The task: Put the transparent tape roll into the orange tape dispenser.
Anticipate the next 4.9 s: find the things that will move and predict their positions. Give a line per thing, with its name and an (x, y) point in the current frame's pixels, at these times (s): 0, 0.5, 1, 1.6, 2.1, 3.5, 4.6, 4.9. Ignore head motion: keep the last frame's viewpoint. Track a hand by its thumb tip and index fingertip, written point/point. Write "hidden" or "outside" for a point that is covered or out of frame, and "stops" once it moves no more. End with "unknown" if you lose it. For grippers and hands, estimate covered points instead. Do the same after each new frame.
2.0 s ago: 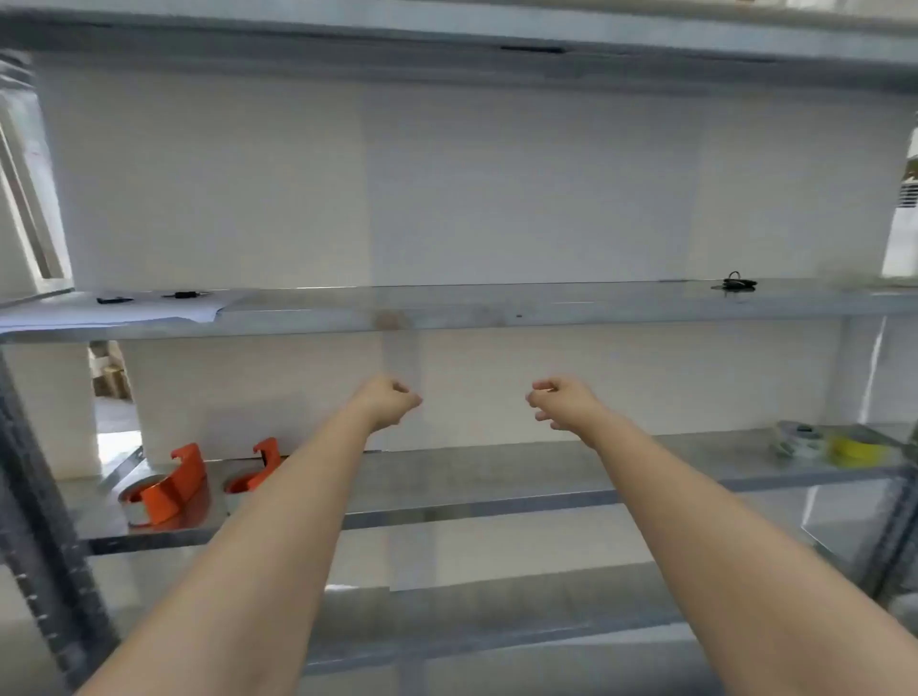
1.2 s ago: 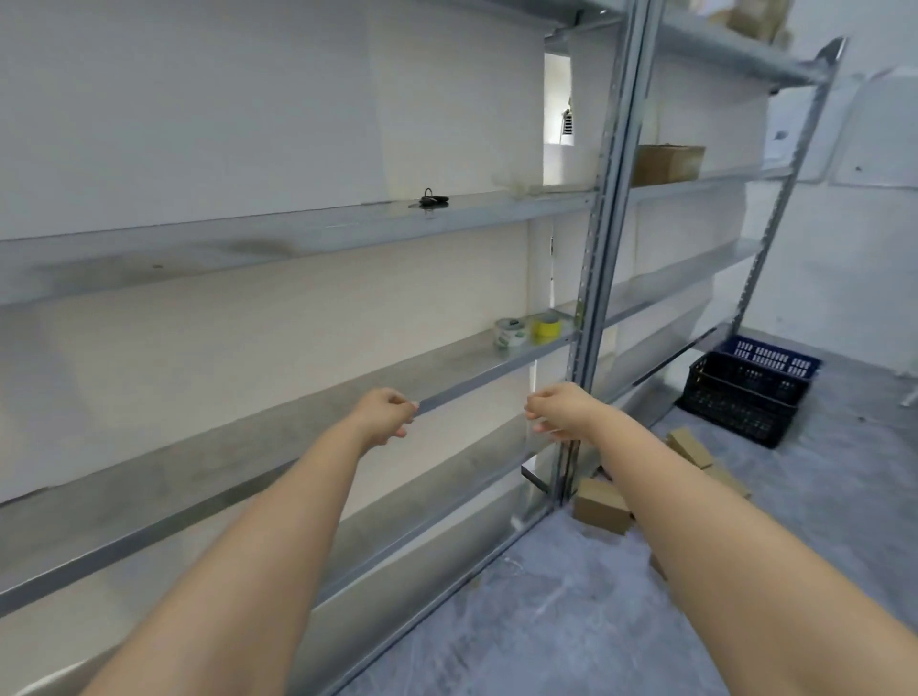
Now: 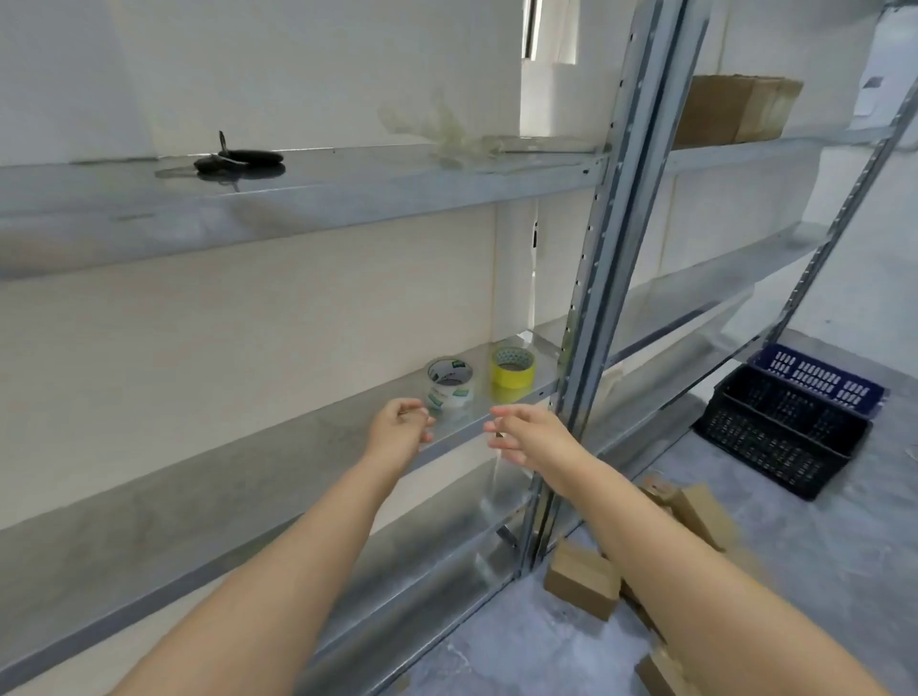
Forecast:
transparent tape roll: (449, 383) (450, 377) (411, 374) (99, 519) outside outside outside outside
left hand: (419, 411)/(422, 405) (460, 395)/(413, 376) (430, 385)/(390, 377) (163, 522)/(61, 530) outside outside unknown
right hand: (496, 421)/(490, 413) (467, 392)/(472, 355) (416, 396)/(415, 365) (131, 564)/(98, 490) outside outside unknown

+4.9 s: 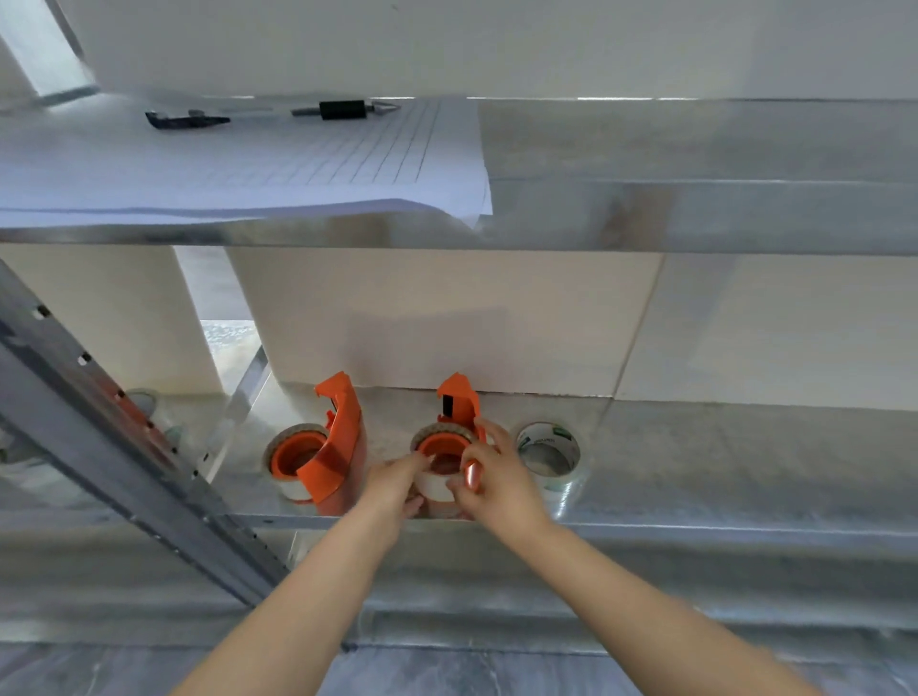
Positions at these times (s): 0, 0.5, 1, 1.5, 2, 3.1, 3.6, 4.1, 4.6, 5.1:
transparent tape roll: (548, 456) (548, 456) (548, 456) (548, 456) (542, 466) (527, 456) (425, 421) (412, 431) (411, 460) (421, 464)
orange tape dispenser: (452, 435) (432, 426) (438, 400) (414, 420) (415, 428) (422, 443) (434, 417) (416, 419) (421, 469) (431, 475)
nearly empty whitish tape roll: (442, 459) (405, 441) (475, 354) (519, 385) (477, 482) stops
left hand: (428, 461)/(430, 462) (365, 421)/(423, 425) (386, 414)/(412, 404) (362, 433)/(381, 421) (362, 442)/(382, 427) (376, 447)/(392, 434) (344, 403)/(410, 394) (426, 426)/(424, 403) (393, 403)/(416, 395) (468, 480)/(435, 430)
right hand: (449, 478)/(461, 471) (429, 462)/(438, 456) (529, 341)/(531, 351) (521, 394)/(523, 394) (528, 433)/(550, 370) (544, 437)/(544, 426) (450, 386)/(464, 388) (443, 438)/(443, 466) (415, 469)/(395, 411) (427, 390)/(421, 403)

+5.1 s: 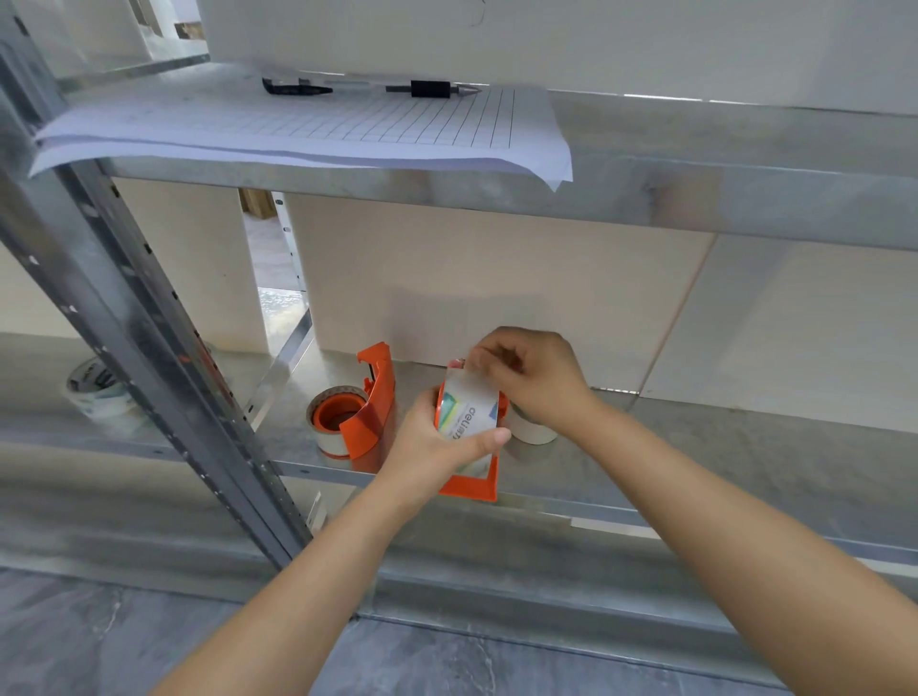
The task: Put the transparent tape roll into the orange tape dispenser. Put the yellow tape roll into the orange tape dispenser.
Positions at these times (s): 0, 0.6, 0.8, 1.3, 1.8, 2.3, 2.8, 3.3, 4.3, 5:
transparent tape roll: (468, 416) (464, 421) (465, 421) (475, 420) (473, 416) (446, 410) (450, 423) (457, 438) (451, 431) (451, 431)
orange tape dispenser: (470, 433) (479, 429) (477, 425) (484, 414) (486, 408) (463, 413) (470, 406) (468, 416) (464, 416) (461, 419)
nearly empty whitish tape roll: (532, 425) (532, 425) (532, 425) (532, 425) (532, 425) (532, 425) (532, 425) (532, 425) (532, 425) (556, 399)
left hand: (509, 436)/(478, 393) (509, 448)/(477, 397) (504, 433)/(478, 399) (509, 451)/(477, 405) (507, 451)/(477, 406) (478, 419)/(454, 385) (434, 385)/(448, 385) (416, 414)/(436, 444) (415, 418)/(403, 418) (556, 435)/(516, 391)
right hand: (475, 354)/(468, 365) (504, 309)/(500, 329) (518, 303)/(511, 320) (520, 312)/(512, 328) (501, 364)/(480, 366) (520, 368)/(485, 381) (496, 371)/(447, 386) (485, 389)/(471, 384) (469, 385)/(465, 391) (560, 437)/(591, 401)

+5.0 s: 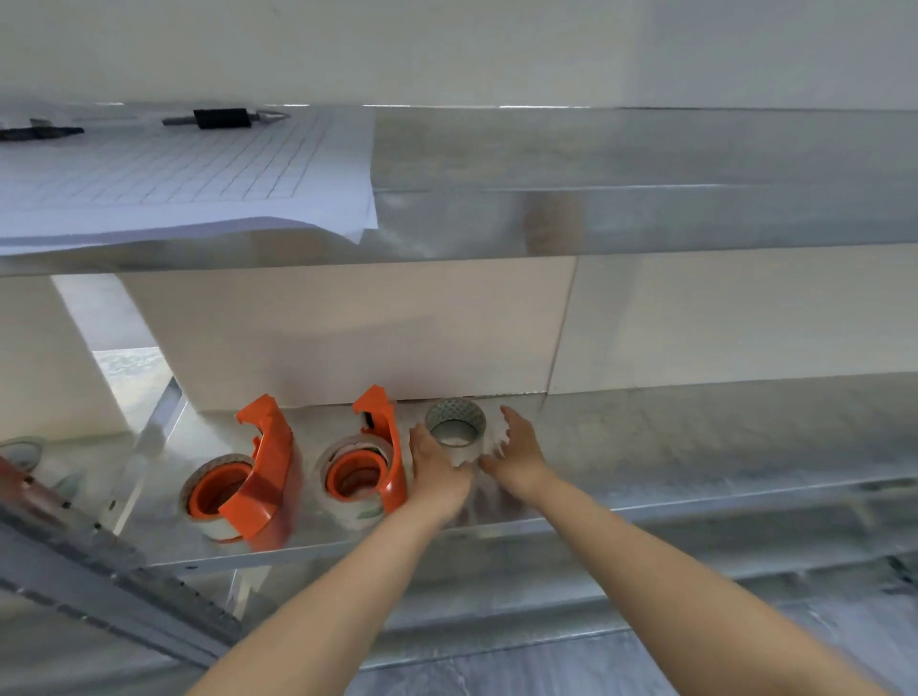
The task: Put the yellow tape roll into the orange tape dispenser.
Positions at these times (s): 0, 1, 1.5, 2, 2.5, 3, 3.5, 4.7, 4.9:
nearly empty whitish tape roll: (455, 431) (612, 470) outside outside outside outside outside outside outside
left hand: (470, 458)/(423, 419) (594, 484)/(590, 454) outside/(884, 518) outside outside outside outside outside outside
right hand: (475, 458)/(502, 412) (589, 490)/(623, 468) (916, 562)/outside outside outside outside outside outside outside

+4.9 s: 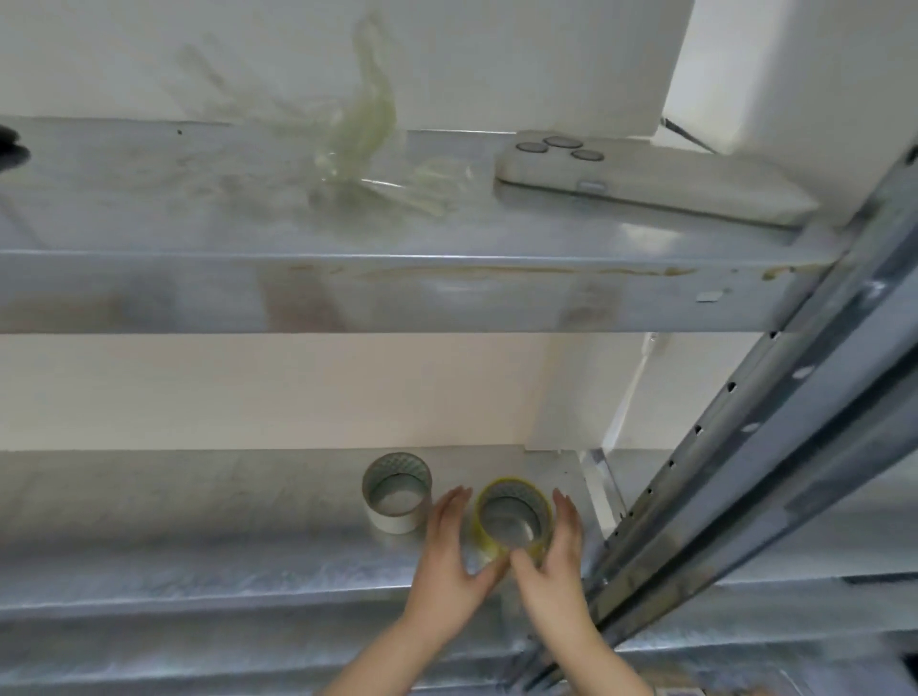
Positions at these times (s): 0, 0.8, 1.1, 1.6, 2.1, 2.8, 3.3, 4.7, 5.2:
yellow tape roll: (514, 521) (425, 499) (286, 529) outside outside outside outside outside outside
left hand: (508, 555)/(475, 489) (447, 535)/(392, 486) (311, 566)/(239, 532) outside outside outside outside outside outside
right hand: (512, 554)/(549, 488) (428, 559)/(456, 466) (290, 602)/(323, 480) outside outside outside outside outside outside

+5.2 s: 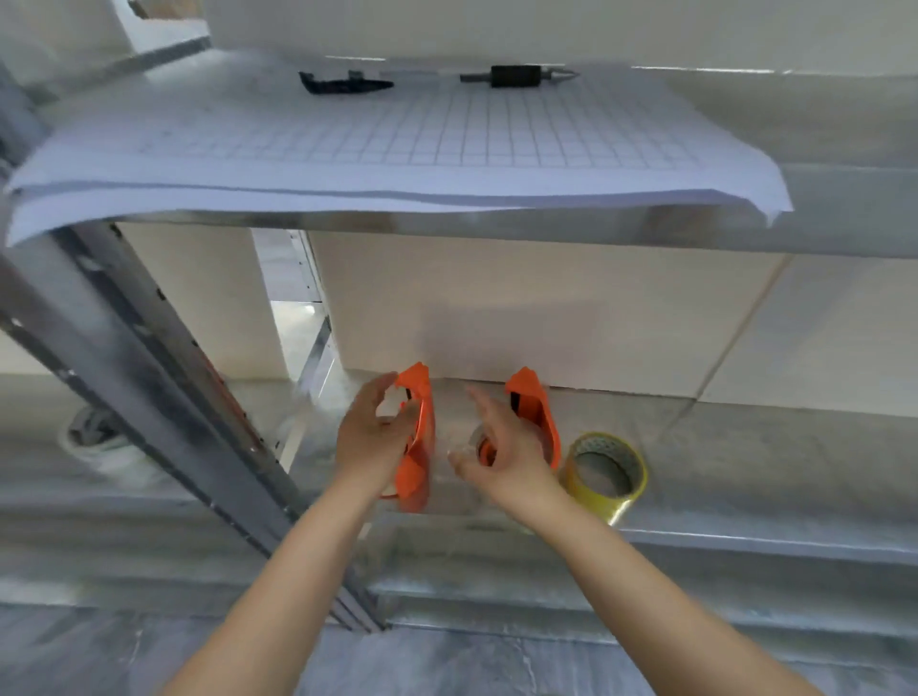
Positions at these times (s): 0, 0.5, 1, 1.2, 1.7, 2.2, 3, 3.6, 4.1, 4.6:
yellow tape roll: (604, 475) (604, 475) (604, 475) (604, 475) (604, 475) (604, 475) (605, 483) (553, 368) (494, 376) (476, 394)
orange tape dispenser: (409, 435) (402, 432) (405, 370) (416, 360) (443, 349) (459, 350) (450, 354) (466, 368) (467, 335) (477, 355)
nearly empty whitish tape roll: (380, 456) (379, 454) (384, 405) (384, 391) (428, 381) (612, 301) (614, 401) stops
left hand: (411, 394)/(395, 365) (380, 455)/(375, 442) (364, 395)/(374, 389) (363, 371)/(378, 357) (367, 368)/(416, 351) (402, 373)/(425, 350) (398, 380)/(424, 352) (435, 383)/(464, 371) (544, 418)/(470, 359) (442, 376)/(477, 362)
right hand: (446, 454)/(463, 390) (388, 478)/(394, 422) (410, 429)/(415, 397) (464, 412)/(449, 371) (448, 415)/(453, 410) (619, 324)/(632, 323) (582, 456)/(590, 454) (564, 428)/(555, 410) (525, 436)/(499, 409) (495, 437)/(511, 398)

